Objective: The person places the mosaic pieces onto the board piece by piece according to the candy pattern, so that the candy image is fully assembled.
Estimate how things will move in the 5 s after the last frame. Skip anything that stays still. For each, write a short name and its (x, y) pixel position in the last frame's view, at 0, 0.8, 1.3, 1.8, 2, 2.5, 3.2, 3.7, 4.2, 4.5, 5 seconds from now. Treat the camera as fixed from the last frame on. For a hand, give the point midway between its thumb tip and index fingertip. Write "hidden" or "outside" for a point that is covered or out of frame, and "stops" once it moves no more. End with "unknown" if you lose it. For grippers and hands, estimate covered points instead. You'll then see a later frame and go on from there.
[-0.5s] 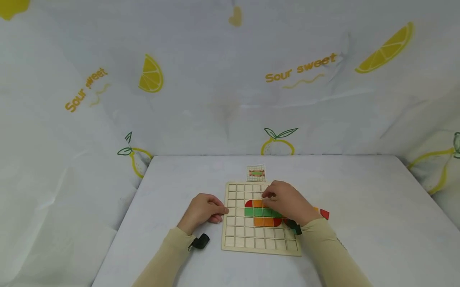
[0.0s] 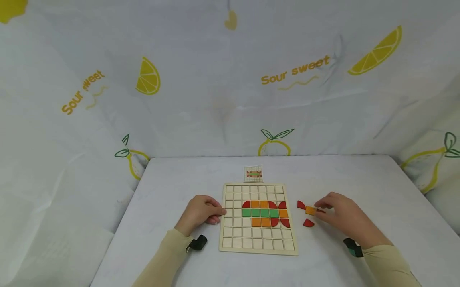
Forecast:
red quarter-circle mosaic piece: (321, 211) (321, 213) (299, 208) (261, 209) (252, 213) (247, 219) stops
right hand: (320, 214) (332, 218) (307, 213) (269, 213) (260, 217) (255, 224) (253, 224) (252, 225) (256, 222) (269, 217) (302, 208)

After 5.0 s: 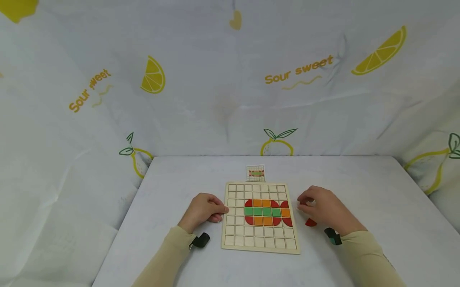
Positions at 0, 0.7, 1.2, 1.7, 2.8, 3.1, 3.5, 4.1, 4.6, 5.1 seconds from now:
red quarter-circle mosaic piece: (303, 204) (302, 203) (302, 202) (279, 197) (239, 201) stops
right hand: (304, 208) (309, 207) (309, 206) (284, 202) (244, 204) (244, 204) (245, 205) (290, 203) (326, 212) (322, 214)

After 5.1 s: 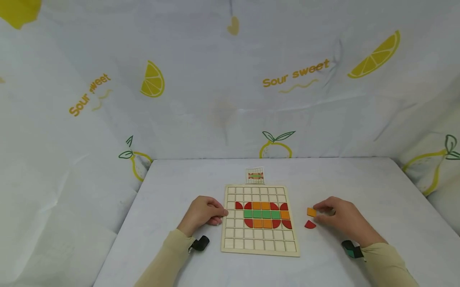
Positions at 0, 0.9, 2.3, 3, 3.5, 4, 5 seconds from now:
orange square mosaic piece: (311, 212) (309, 211) (239, 212) stops
right hand: (321, 215) (317, 213) (246, 215) (244, 216) (245, 216) (246, 215) (321, 229)

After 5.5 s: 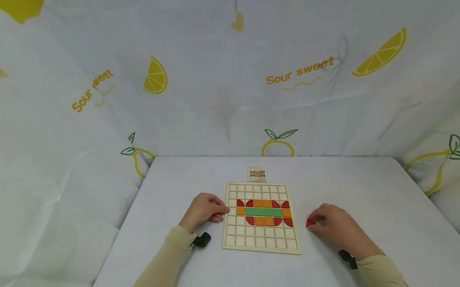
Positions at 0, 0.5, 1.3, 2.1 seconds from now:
red quarter-circle mosaic piece: (310, 222) (305, 216) (248, 213) (239, 219)
right hand: (315, 227) (309, 222) (252, 218) (243, 223)

